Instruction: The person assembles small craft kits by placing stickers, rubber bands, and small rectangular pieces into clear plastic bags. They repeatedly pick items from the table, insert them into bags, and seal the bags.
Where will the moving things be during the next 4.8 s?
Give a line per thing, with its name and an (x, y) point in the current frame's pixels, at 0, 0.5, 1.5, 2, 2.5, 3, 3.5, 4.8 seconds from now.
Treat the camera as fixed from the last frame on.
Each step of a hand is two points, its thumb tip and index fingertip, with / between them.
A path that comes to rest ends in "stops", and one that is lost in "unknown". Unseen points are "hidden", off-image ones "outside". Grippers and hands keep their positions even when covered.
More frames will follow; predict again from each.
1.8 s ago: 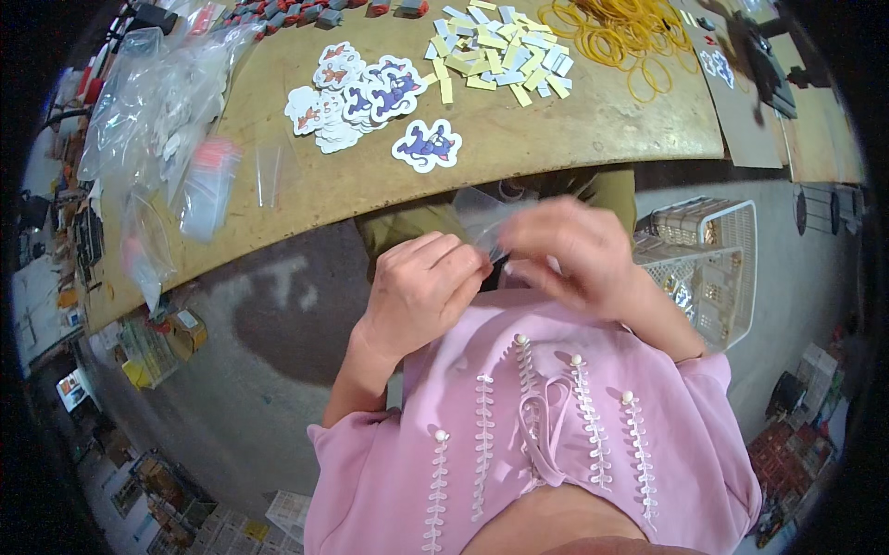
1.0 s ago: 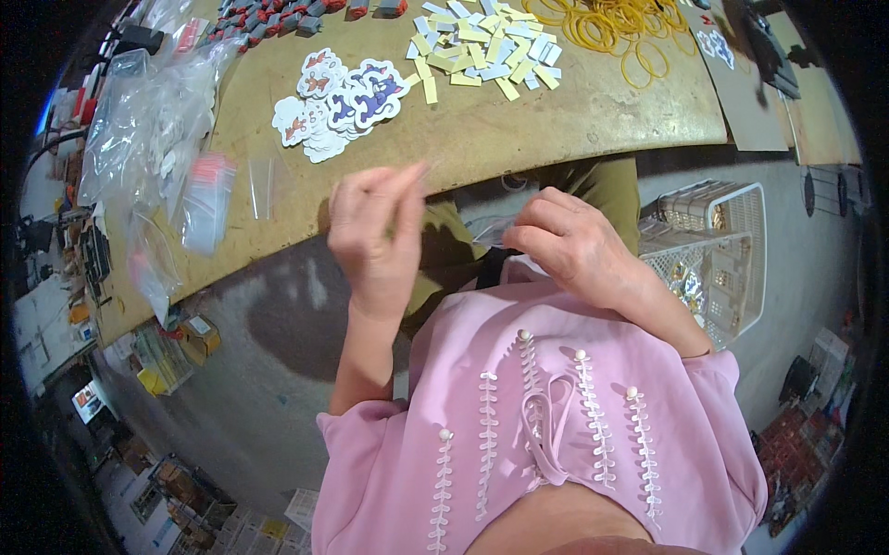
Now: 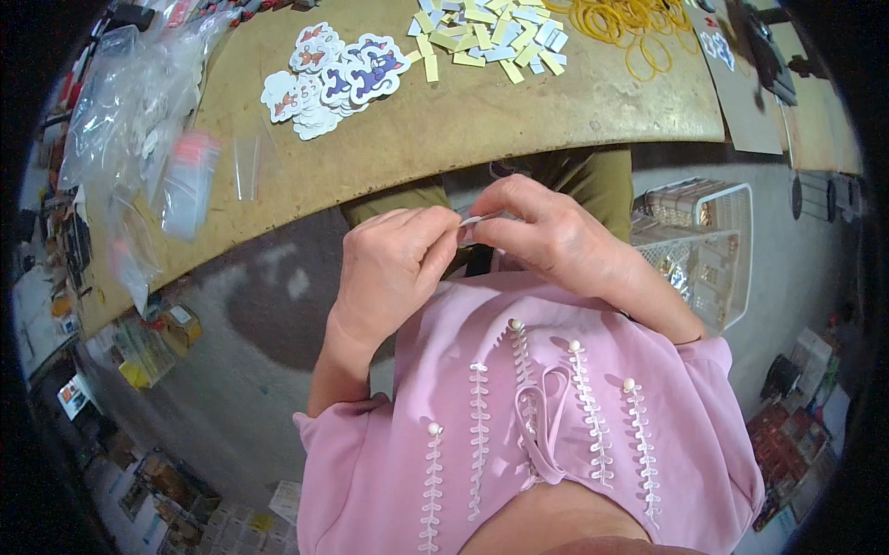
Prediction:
small clear zip bag: (475, 226) (469, 220) (476, 222) (476, 223) (476, 219) (475, 218) (476, 219) (482, 204)
orange mouse sticker: (283, 97) (283, 97) (293, 103) (295, 106) (302, 100) (299, 108) (298, 115) hidden
left hand: (454, 232)/(447, 230) (463, 254)/(465, 224) (312, 116)/(298, 98) (304, 116)/(298, 103) (294, 114)/(296, 101) (288, 115)/(292, 103) (300, 121)/(298, 114) (458, 230)/(476, 211)
right hand: (501, 251)/(473, 235) (505, 242)/(479, 224) (511, 240)/(498, 226) (509, 240)/(499, 228) (510, 237)/(501, 228) (509, 237)/(498, 227) stops

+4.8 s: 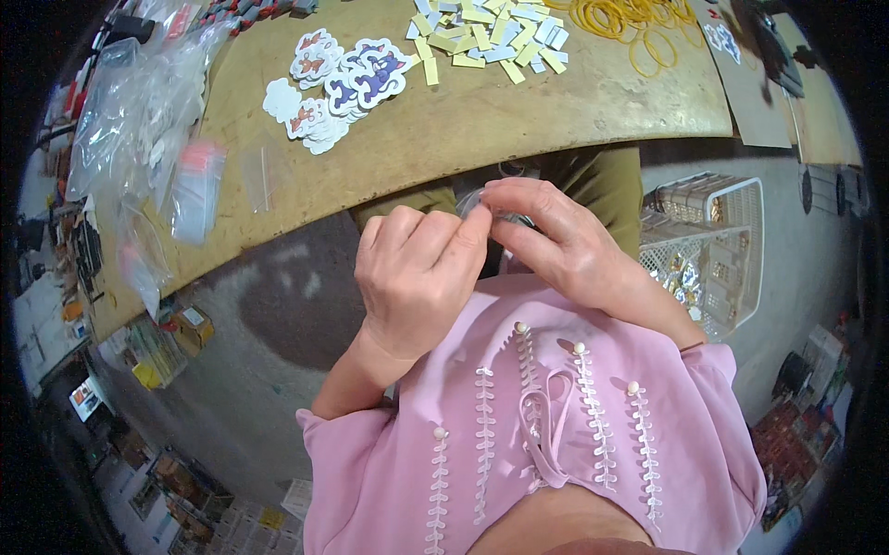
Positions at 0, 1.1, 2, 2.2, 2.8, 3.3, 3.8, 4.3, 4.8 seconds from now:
small clear zip bag: (486, 208) (507, 191) (524, 201) (523, 195) (546, 186) (561, 190) (576, 167) (584, 179) (579, 155)
small red plastic piece: hidden hidden hidden hidden outside (582, 168) (585, 162) (585, 171) hidden
left hand: (462, 234)/(479, 216) (317, 30)/(309, 17) (452, 141)/(468, 126) (435, 20)/(445, 8) outside (555, 165)/(573, 149) (479, 56)/(480, 45) (478, 66)/(476, 52) (478, 64)/(477, 54)
right hand: (509, 252)/(499, 225) (544, 226)/(535, 207) (550, 246)/(552, 223) (551, 236)/(551, 216) (563, 231)/(570, 197) (576, 206)/(574, 183) (598, 185)/(599, 174) (599, 226)/(608, 213) (591, 211)/(600, 204)

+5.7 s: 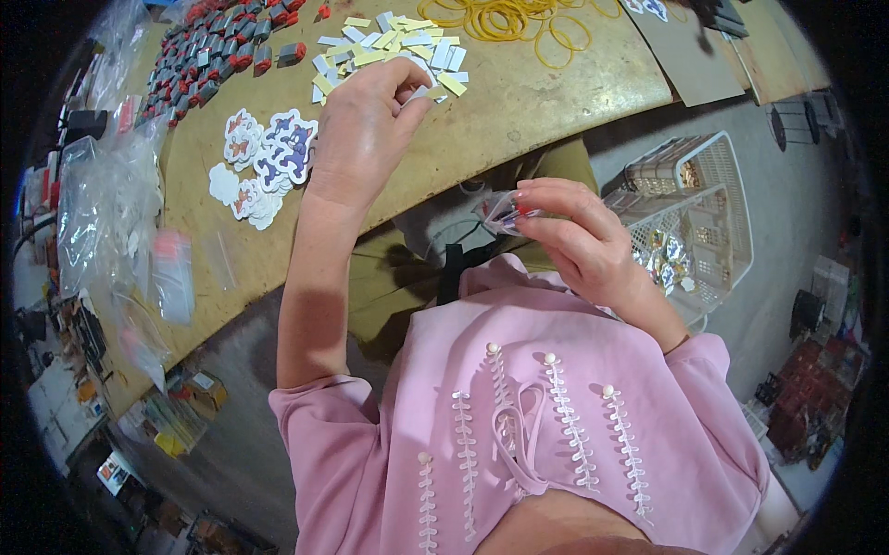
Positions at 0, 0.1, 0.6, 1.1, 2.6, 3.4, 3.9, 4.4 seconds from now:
small clear zip bag: (503, 212) (503, 210) (501, 202) (483, 215) (499, 208) (490, 212) stops
small yellow and white rectangular pieces: (421, 92) (420, 92) (417, 112) (478, 210) hidden hidden hidden hidden
left hand: (422, 101)/(418, 83) (422, 101)/(415, 86) (415, 119)/(411, 119) (455, 233)/(460, 204) (460, 121)/(457, 114) (445, 147)/(443, 141) (479, 55)/(457, 53) outside
right hand: (533, 238)/(528, 221) (534, 236)/(528, 219) (529, 229)/(521, 212) (510, 252)/(506, 227) (523, 242)/(517, 225) (514, 250)/(508, 229) (501, 280)/(506, 235) (503, 280)/(510, 236)

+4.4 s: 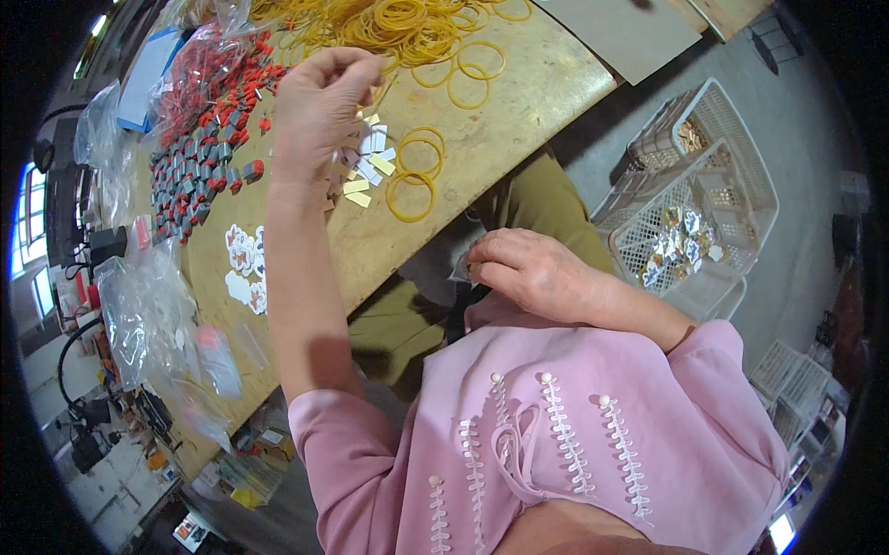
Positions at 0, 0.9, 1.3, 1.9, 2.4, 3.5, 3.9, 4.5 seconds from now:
small clear zip bag: (465, 264) (451, 283) (461, 276) (466, 268) (461, 267) (441, 281) (363, 273) (369, 264)
small bunch of yellow rubber bands: (415, 175) (415, 175) (415, 175) (429, 190) (406, 174) (312, 181) (325, 208) (366, 253)
single yellow rubber band: (378, 86) (363, 357) stops
left hand: (379, 64)/(377, 68) (336, 349)/(329, 341) (415, 200)/(410, 170) (412, 183)/(405, 174) (396, 168)/(396, 159) (308, 184)/(313, 153) (293, 212)/(293, 180) (352, 275)/(355, 254)
right hand: (493, 318)/(486, 279) (484, 298)/(473, 285) (485, 320)/(483, 282) (492, 316)/(492, 276) (488, 316)/(487, 275) (478, 290)/(456, 284) (400, 278)/(380, 275) (393, 272)/(375, 269)

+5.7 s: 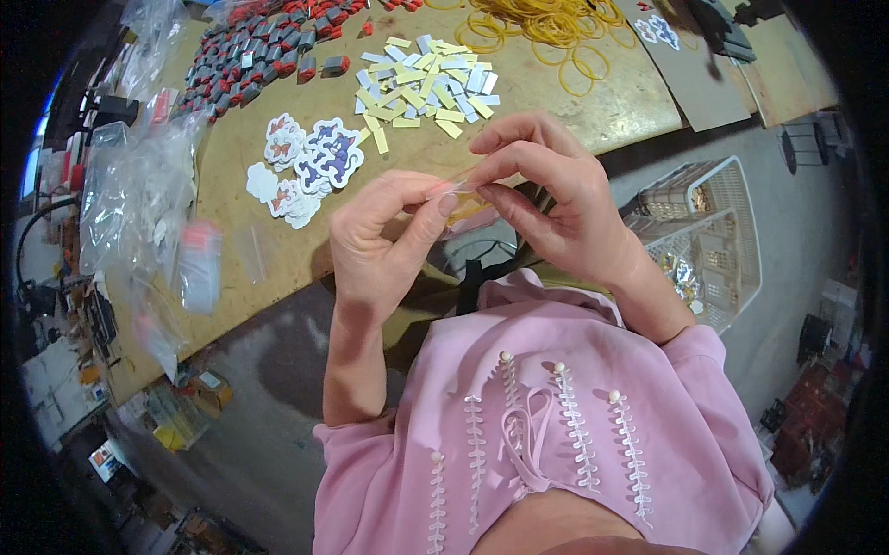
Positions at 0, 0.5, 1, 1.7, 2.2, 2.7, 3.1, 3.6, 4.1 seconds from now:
small clear zip bag: (465, 211) (473, 203) (465, 221) (613, 216) hidden hidden hidden hidden hidden
small bunch of yellow rubber bands: (465, 207) (467, 203) (484, 218) hidden hidden hidden hidden hidden hidden
small clear zip bag: (251, 254) (251, 254) (251, 254) (251, 254) (253, 252) (393, 260) (442, 263) (468, 239) (477, 260)
left hand: (446, 199)/(448, 187) (440, 196)/(439, 198) (461, 212)/(456, 202) (459, 252)/(451, 253) (247, 256)/(245, 267) (368, 262)/(362, 274) (423, 267)/(420, 269) (452, 267)/(450, 264) (466, 290)/(461, 285)
right hand: (484, 192)/(478, 183) (492, 187)/(486, 176) (495, 195)/(485, 191) (620, 176)/(612, 174) (647, 261)/(648, 258) (446, 268)/(437, 269) (457, 280)/(468, 291) (455, 262)/(482, 272) (484, 240)/(494, 249)

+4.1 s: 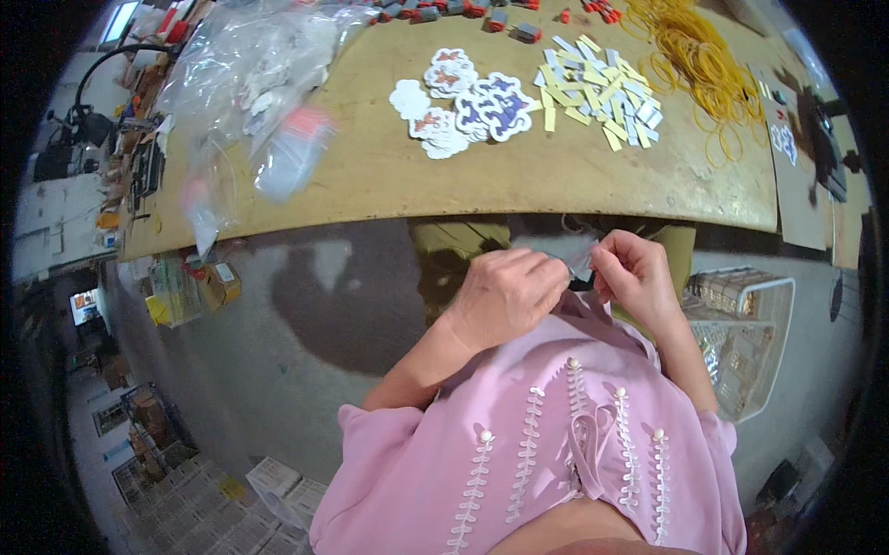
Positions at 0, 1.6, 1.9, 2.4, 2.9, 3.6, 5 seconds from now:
small clear zip bag: (581, 264) (567, 240) (573, 239) (562, 232) (565, 242) (567, 236) (579, 262)
purple cat sticker: (503, 105) (577, 237) (574, 246) (560, 262) (564, 281) (567, 267) (576, 258)
white-backed cat sticker: hidden hidden hidden hidden hidden (563, 255) (485, 119)
left hand: (558, 286)/(555, 280) (539, 235)/(553, 227) (552, 258)/(565, 238) (549, 277)/(562, 257) (540, 312)/(559, 275) (540, 257)/(555, 249) (542, 270)/(557, 251)
right hand: (591, 249)/(594, 261) (590, 273)/(582, 252) (584, 276)/(582, 255) (575, 280)/(574, 261) (575, 295)/(570, 275) (570, 284)/(570, 265) (576, 289)/(567, 263)

